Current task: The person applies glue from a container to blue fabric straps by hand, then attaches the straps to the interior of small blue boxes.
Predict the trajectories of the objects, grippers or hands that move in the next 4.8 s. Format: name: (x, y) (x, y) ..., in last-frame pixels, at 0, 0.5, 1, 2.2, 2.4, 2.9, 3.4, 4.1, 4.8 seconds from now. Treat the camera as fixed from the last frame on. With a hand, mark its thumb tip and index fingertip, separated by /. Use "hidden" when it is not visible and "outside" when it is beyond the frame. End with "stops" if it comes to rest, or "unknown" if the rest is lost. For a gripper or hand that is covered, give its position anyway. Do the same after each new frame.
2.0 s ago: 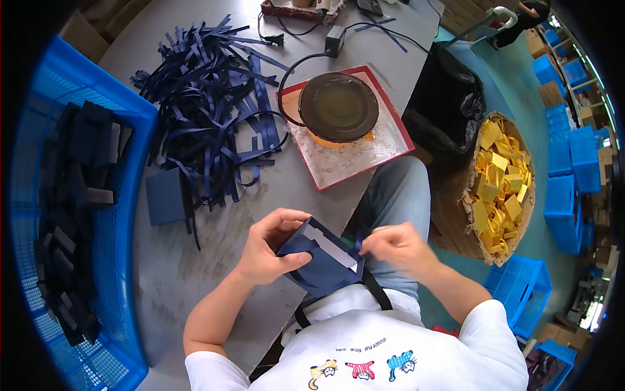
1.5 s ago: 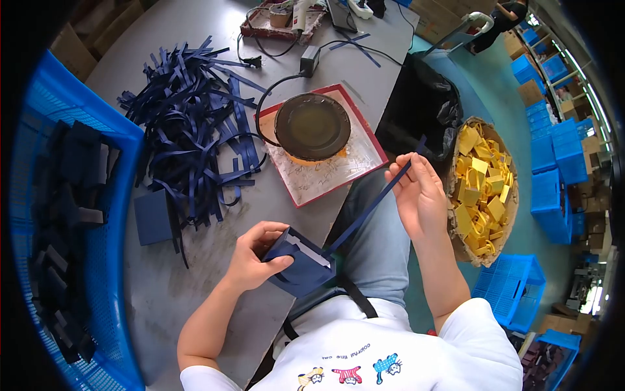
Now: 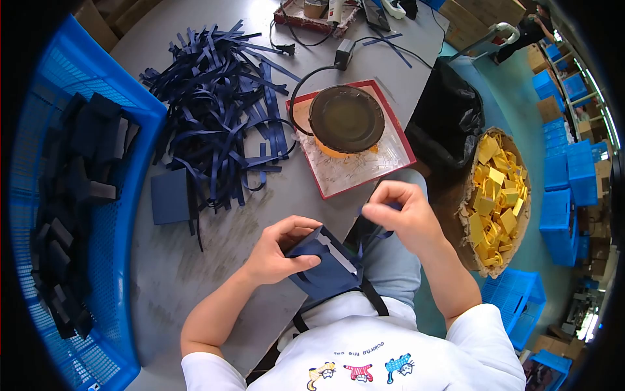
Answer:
navy ribbon strap: (379, 236) (358, 244) (353, 242) hidden hidden hidden hidden hidden hidden
small navy box: (173, 196) (173, 196) (173, 196) (173, 196) (179, 190) (174, 245) (188, 291) (256, 268) (350, 287)
navy ribbon strap: hidden hidden hidden hidden hidden (201, 244) (231, 304) (348, 250) (381, 177)
left hand: (321, 261)/(322, 227) (324, 277)/(328, 239) (326, 273)/(326, 235) (196, 319)/(175, 293) (181, 204)/(149, 176) (172, 266)/(147, 243) (178, 318)/(140, 284) (253, 293)/(233, 261) (334, 297)/(354, 274)
right hand: (368, 209)/(376, 213) (342, 254)/(352, 249) (345, 246)/(352, 237) (282, 240)/(288, 239) (283, 239)/(289, 238) (248, 252)/(233, 251) (237, 281)/(237, 275) (345, 221)/(338, 221) (385, 140)/(388, 152)

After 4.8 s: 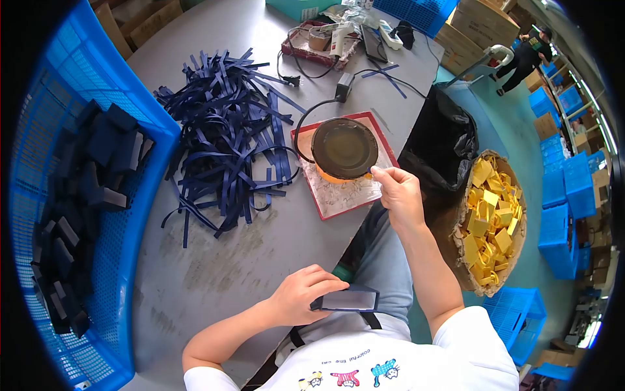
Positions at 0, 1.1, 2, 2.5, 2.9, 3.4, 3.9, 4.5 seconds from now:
small navy box: (346, 300) (311, 275) (310, 285) (315, 277) (299, 253) (313, 262) (313, 262) (320, 283)
navy ribbon strap: (373, 200) (385, 250) (359, 271) (354, 263) (383, 213) (374, 219) (371, 213) (364, 256)
left hand: (331, 307)/(348, 286) (303, 284)/(302, 234) (305, 290)/(305, 247) (311, 275)/(310, 239) (295, 245)/(291, 220) (312, 256)/(309, 230) (312, 257)/(309, 230) (316, 278)/(318, 246)
right hand: (378, 167)/(380, 178) (370, 258)/(376, 259) (350, 278)/(356, 269) (361, 252)/(352, 259) (444, 181)/(432, 179) (388, 166)/(386, 177) (374, 163)/(377, 173) (360, 243)/(366, 247)

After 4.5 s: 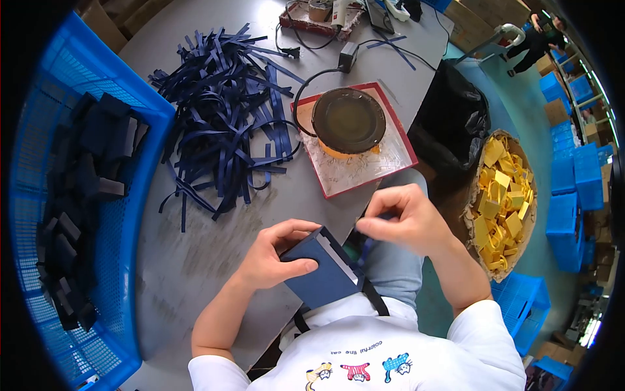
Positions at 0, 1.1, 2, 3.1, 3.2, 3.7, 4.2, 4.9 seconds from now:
small navy box: (322, 268) (328, 275) (301, 318) (282, 289) (301, 295) (320, 276) (323, 275) (325, 277)
navy ribbon strap: (369, 242) (369, 260) (303, 293) (268, 298) (287, 304) (304, 286) (311, 286) (312, 286)
navy ribbon strap: hidden hidden hidden (334, 237) (334, 242) (349, 236) (391, 170) (400, 183)
left hand: (317, 264)/(320, 228) (324, 277)/(325, 235) (309, 301)/(342, 284) (263, 284)/(303, 223) (292, 290)/(317, 225) (316, 275)/(329, 228) (318, 273)/(333, 238) (320, 272)/(333, 238)
right hand: (365, 227)/(372, 230) (360, 226)/(367, 208) (337, 322)/(329, 306) (346, 236)/(339, 234) (345, 245)/(338, 246) (357, 213)/(354, 220) (389, 136)/(393, 149) (389, 143)/(391, 153)

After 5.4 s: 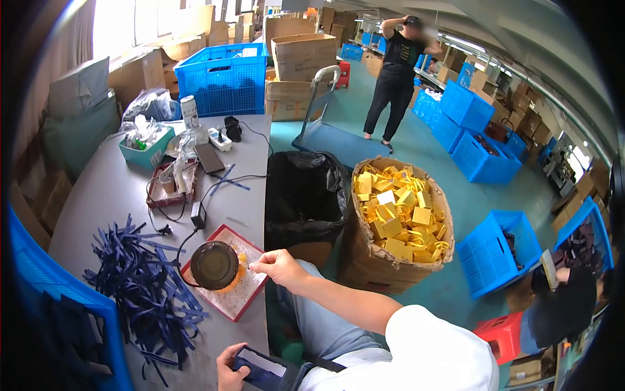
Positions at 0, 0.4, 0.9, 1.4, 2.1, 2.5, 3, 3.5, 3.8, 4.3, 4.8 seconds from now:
small navy box: (264, 370) (260, 368) (255, 363) (255, 363) (258, 367) (260, 368) (260, 368) (257, 368) (249, 365) (239, 373) (239, 373)
navy ribbon strap: hidden hidden hidden hidden hidden hidden (256, 378) (254, 376) (247, 375) (236, 385) (234, 386)
navy ribbon strap: hidden hidden hidden hidden hidden (262, 279) (257, 281) (270, 291) (264, 315) (271, 351) (271, 354)
left hand: (250, 369)/(246, 346) (249, 367)/(244, 344) (245, 365)/(243, 344) (246, 366)/(244, 343) (245, 366)/(245, 344) (255, 368)/(248, 343) (254, 369)/(249, 343) (251, 366)/(246, 342) (244, 363)/(234, 339) (244, 377)/(224, 350) (244, 377)/(224, 351)
right hand: (252, 265)/(257, 271) (248, 265)/(254, 272) (248, 259)/(253, 266) (247, 261)/(252, 268) (243, 260)/(248, 268) (243, 254)/(250, 259) (235, 259)/(243, 264) (248, 263)/(257, 267) (250, 295)/(258, 297) (266, 362)/(273, 356) (267, 360)/(271, 354)

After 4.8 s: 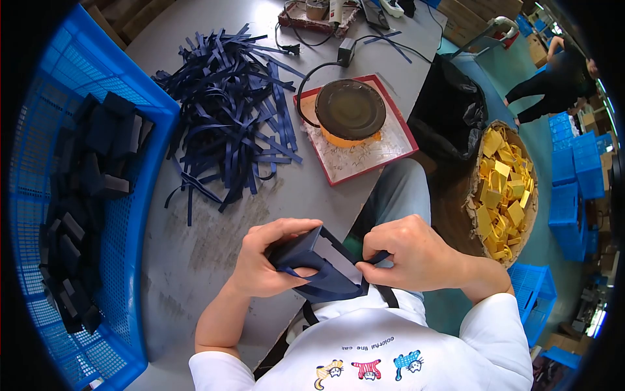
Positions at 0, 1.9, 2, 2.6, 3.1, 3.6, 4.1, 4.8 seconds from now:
small navy box: (320, 264) hidden hidden (327, 245) (335, 274) (335, 276) (330, 266) (291, 301)
navy ribbon strap: (301, 280) hidden hidden (321, 259) (320, 286) (322, 288) (317, 285) (284, 311)
navy ribbon strap: (378, 258) (381, 188) (380, 188) (380, 208) (378, 240) (371, 246) (362, 232) (323, 260)
right hand: (368, 263)/(378, 259) (386, 124)/(385, 141) (384, 124)/(384, 140) (398, 170)/(404, 185) (362, 250)/(374, 253) (358, 255)/(371, 252) (406, 206)/(400, 188) (474, 166)/(468, 169)

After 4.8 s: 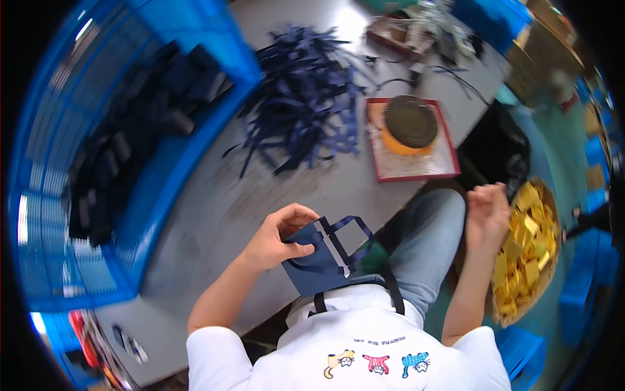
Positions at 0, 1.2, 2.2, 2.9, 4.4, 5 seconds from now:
small navy box: hidden hidden (225, 167) (336, 239) (322, 266) (318, 268)
left hand: (313, 248)/(316, 216) (212, 259)/(210, 237) (215, 166)/(209, 139) (324, 230)/(361, 223) (331, 261)/(366, 254) (331, 257)/(361, 249)
right hand: (501, 189)/(496, 190) (343, 211)/(342, 215) (348, 207)/(350, 210) (348, 212)/(357, 218) (317, 154)/(316, 143) (293, 81)/(292, 74)

